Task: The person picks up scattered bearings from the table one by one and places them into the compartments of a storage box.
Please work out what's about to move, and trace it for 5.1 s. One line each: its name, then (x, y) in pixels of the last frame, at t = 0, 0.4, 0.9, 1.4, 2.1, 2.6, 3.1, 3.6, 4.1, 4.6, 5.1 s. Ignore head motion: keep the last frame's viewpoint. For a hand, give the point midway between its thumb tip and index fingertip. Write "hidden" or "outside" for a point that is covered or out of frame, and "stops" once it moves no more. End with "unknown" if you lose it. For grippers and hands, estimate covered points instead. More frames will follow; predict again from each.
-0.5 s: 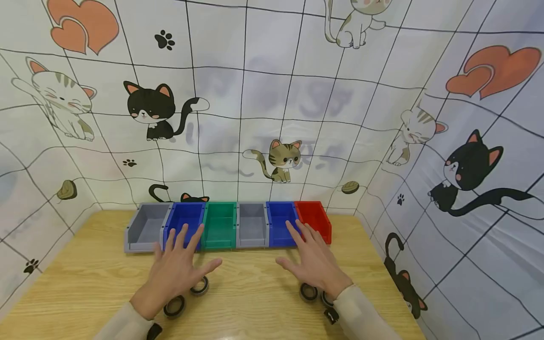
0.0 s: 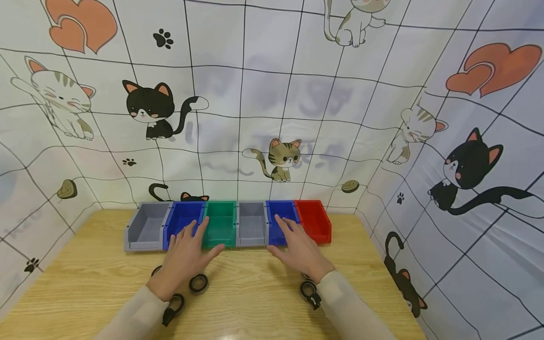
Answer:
multicolored six-compartment storage box: (233, 225) (233, 225) (235, 228) (243, 236) (246, 241) stops
right hand: (275, 233) (271, 233) (275, 238) (285, 246) (292, 252) (307, 263) (319, 287) (322, 298) (324, 300) (323, 300) (324, 291)

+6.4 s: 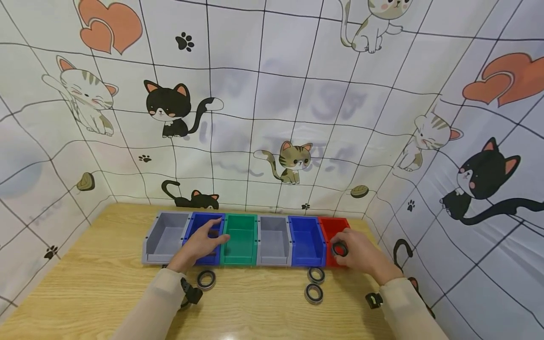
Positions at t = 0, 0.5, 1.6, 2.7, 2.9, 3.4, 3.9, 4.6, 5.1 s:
right hand: (337, 254) (338, 245) (335, 248) (335, 255) (329, 268) (312, 296) (312, 300) (309, 303) (309, 304)

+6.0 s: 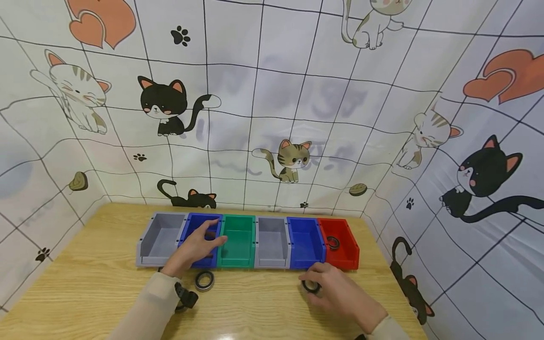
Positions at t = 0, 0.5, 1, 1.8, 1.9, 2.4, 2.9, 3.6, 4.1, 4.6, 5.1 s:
black and silver ring bearing: (311, 284) (309, 272) (308, 261) (309, 247) (308, 246) (305, 242) (304, 241) (300, 243) stops
right hand: (307, 291) (305, 275) (305, 263) (306, 251) (306, 250) (303, 246) stops

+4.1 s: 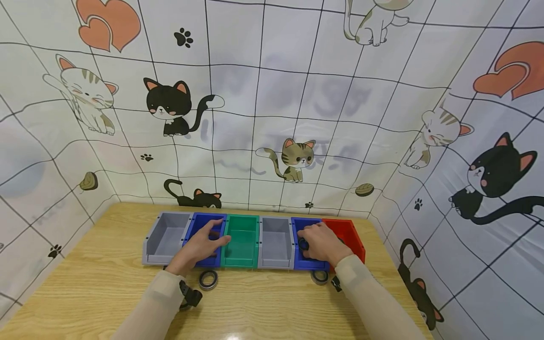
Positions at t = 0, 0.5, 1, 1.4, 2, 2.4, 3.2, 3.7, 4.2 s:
right hand: (304, 246) (304, 246) (305, 246) (306, 249) (315, 261) (318, 271) (322, 284) (320, 291) (315, 291)

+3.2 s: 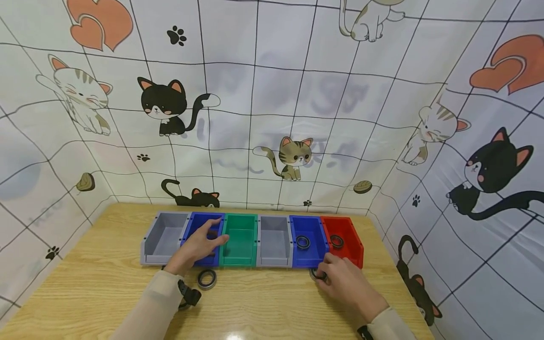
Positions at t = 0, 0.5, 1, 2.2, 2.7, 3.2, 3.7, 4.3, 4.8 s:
black and silver ring bearing: (318, 274) (316, 277) (315, 281) (311, 286) (308, 284) (304, 277) (298, 266) (291, 254) (283, 244)
right hand: (321, 282) (318, 288) (314, 289) (309, 292) (305, 289) (301, 282) (296, 272) (289, 258) (280, 249)

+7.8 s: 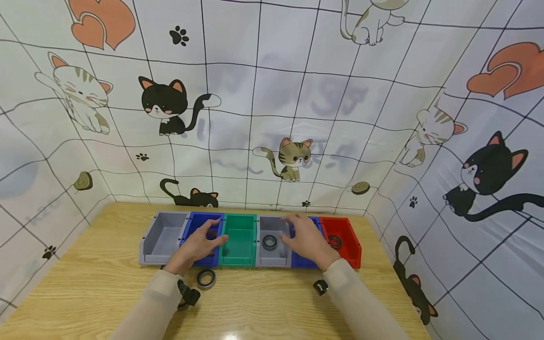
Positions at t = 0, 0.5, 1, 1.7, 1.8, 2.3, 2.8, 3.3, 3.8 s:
left hand: (228, 228) (227, 228) (227, 228) (224, 242) (222, 248) (218, 276) (217, 280) (221, 284) (221, 286)

